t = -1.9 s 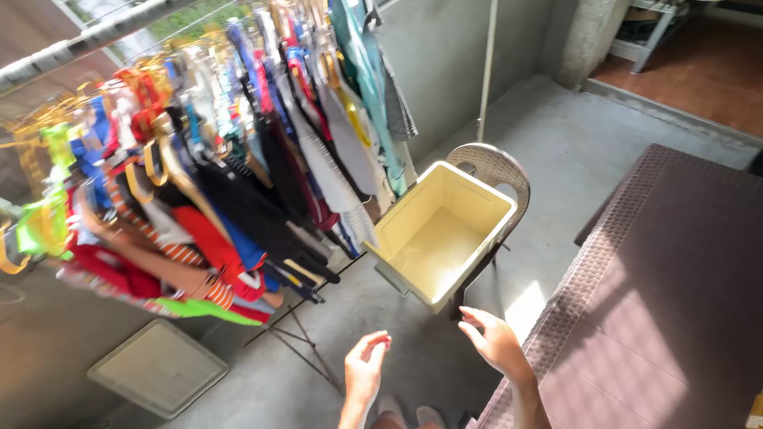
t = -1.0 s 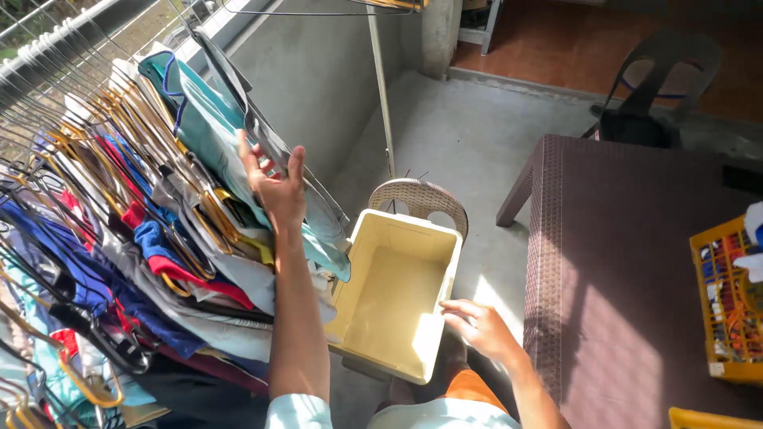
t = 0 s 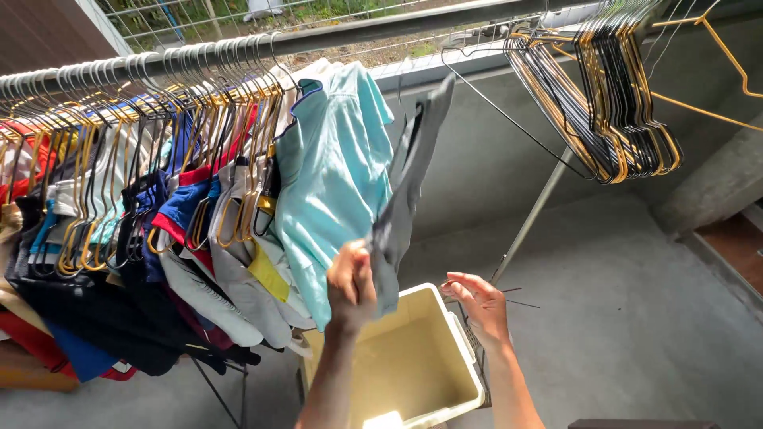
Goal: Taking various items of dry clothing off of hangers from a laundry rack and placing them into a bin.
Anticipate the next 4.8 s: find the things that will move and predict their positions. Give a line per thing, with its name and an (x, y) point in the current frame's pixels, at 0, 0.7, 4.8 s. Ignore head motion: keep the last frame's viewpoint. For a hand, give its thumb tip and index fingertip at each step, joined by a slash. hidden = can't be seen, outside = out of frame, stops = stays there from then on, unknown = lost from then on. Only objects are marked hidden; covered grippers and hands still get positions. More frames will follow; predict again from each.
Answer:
gray garment: (403, 197) (407, 301) (382, 385)
light turquoise shirt: (334, 179) (334, 179) (409, 282)
black wire hanger: (405, 161) (423, 297) hidden
left hand: (362, 255)/(367, 253) (399, 375)/(392, 364) unknown
right hand: (453, 287)/(448, 275) (410, 294)/(421, 271) (431, 274)/(420, 260)

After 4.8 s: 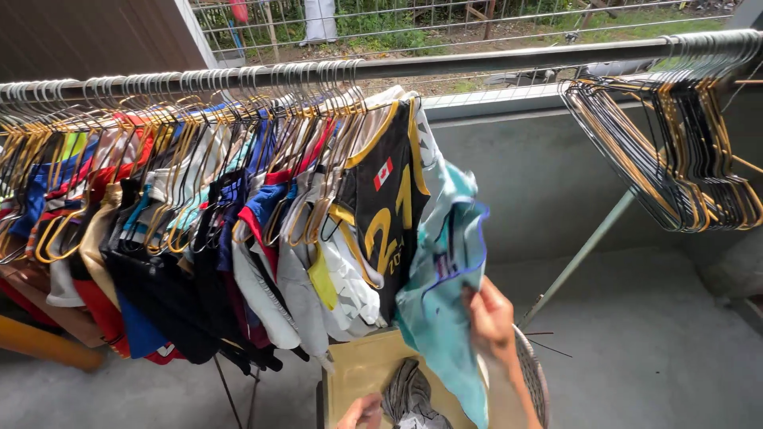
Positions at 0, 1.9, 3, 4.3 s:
light turquoise shirt: (444, 298) (433, 346) (420, 358) (412, 364)
black wire hanger: hidden (433, 327) (429, 332) (425, 344)
right hand: (469, 290)/(458, 276) (434, 337)/(429, 330) (412, 356)/(429, 326) (420, 357)/(419, 367)

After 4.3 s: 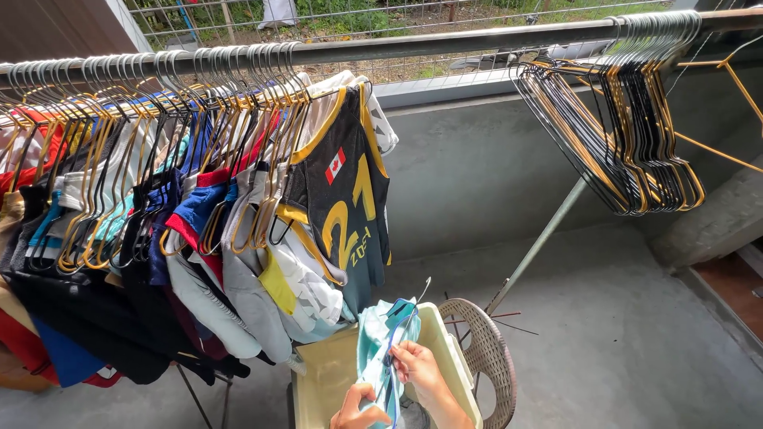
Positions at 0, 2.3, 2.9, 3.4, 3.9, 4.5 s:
light turquoise shirt: (384, 355) (395, 383) stops
black and yellow number 21 jersey: (343, 197) (343, 197) (343, 197) (363, 192) (403, 272) (401, 329)
black wire hanger: (399, 334) (552, 127) (552, 131) hidden hidden hidden
black wire hanger: hidden hidden hidden hidden (415, 236) (418, 299)
right hand: (396, 346)/(395, 356) (570, 136)/(567, 121) (422, 159)/(428, 134) (323, 143)/(326, 135) (420, 264)/(421, 247) (424, 311)/(413, 310)

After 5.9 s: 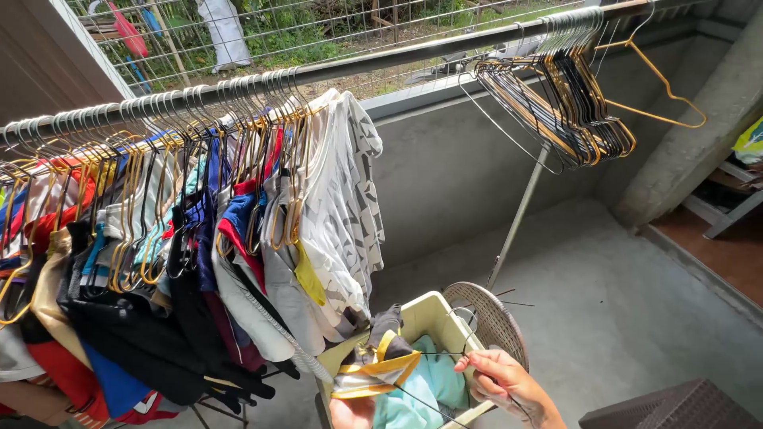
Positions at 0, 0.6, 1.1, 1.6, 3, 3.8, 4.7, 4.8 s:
black and yellow number 21 jersey: (376, 363) (400, 372) (425, 380) (404, 363) (412, 345) stops
black wire hanger: (439, 375) (447, 349) (467, 359) (454, 326) (450, 336) (514, 178) hidden hidden
right hand: (472, 353)/(459, 369) (471, 345)/(454, 350) (480, 330)/(466, 329) (496, 308)/(482, 303) (517, 325)/(505, 319) (588, 204)/(579, 192) (542, 183)/(560, 167) (452, 199)/(455, 183)

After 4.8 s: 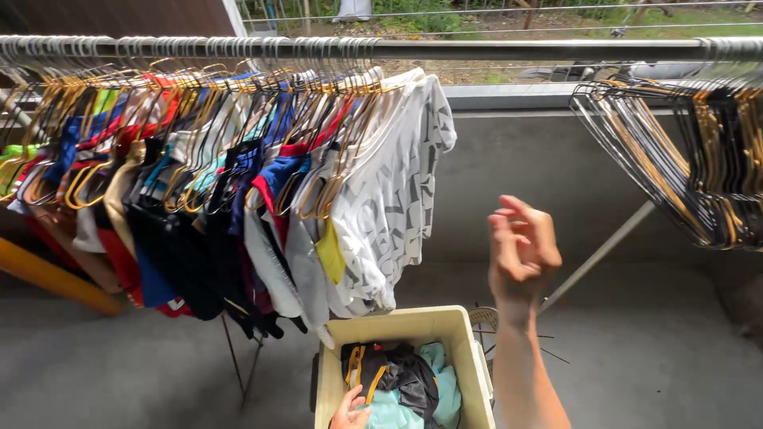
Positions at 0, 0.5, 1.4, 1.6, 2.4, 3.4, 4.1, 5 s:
white shirt with gray lettering: (391, 191) (399, 187) (430, 320) (426, 317) (426, 328) (396, 331) (355, 363) (411, 367)
gold wire hanger: hidden (370, 115) (455, 321) (450, 318) (447, 325) (478, 393) (522, 365) (540, 269)
left hand: (368, 408)/(357, 385) (358, 405)/(347, 383) (438, 396)/(441, 356) (438, 402)/(445, 375) (419, 405)/(420, 397) (371, 382)/(357, 359) (317, 375)/(329, 360) unknown
right hand: (496, 220)/(506, 204) (367, 155)/(375, 137) (445, 343)/(446, 343) (444, 348)/(445, 347) (448, 314)/(444, 312) (461, 377)/(441, 375) (581, 365)/(557, 352) (554, 280)/(555, 262)

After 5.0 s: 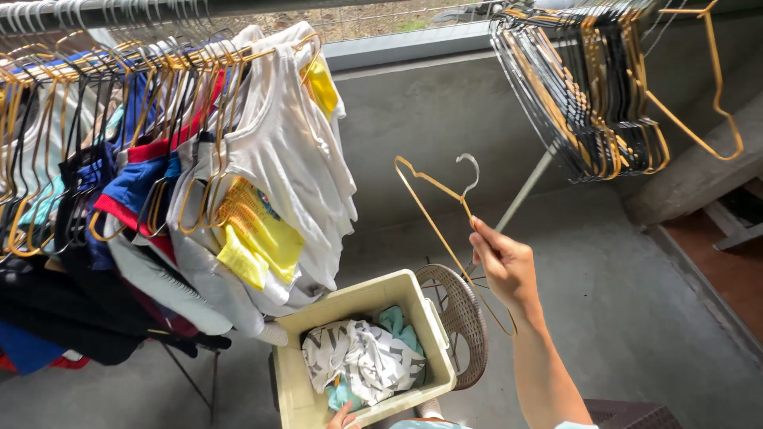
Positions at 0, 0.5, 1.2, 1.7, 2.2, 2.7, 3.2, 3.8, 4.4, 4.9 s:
white tank top: (292, 161) (292, 161) (292, 161) (326, 143) (357, 322) (373, 339) (375, 349) (361, 357) (363, 355) (354, 363)
gold wire hanger: (455, 232) (530, 90) stops
gold wire hanger: hidden hidden hidden (327, 101) (353, 329) (389, 297) (398, 310) (370, 374) (349, 378) (363, 367)
right hand: (475, 237)/(475, 218) (545, 67)/(548, 58) (233, 133)/(241, 96) (332, 122)/(329, 111) (354, 337)/(352, 331) (371, 323)/(372, 319) (393, 296)/(391, 291) (388, 376)/(371, 374) (380, 390)/(370, 387) (402, 370)/(386, 368)

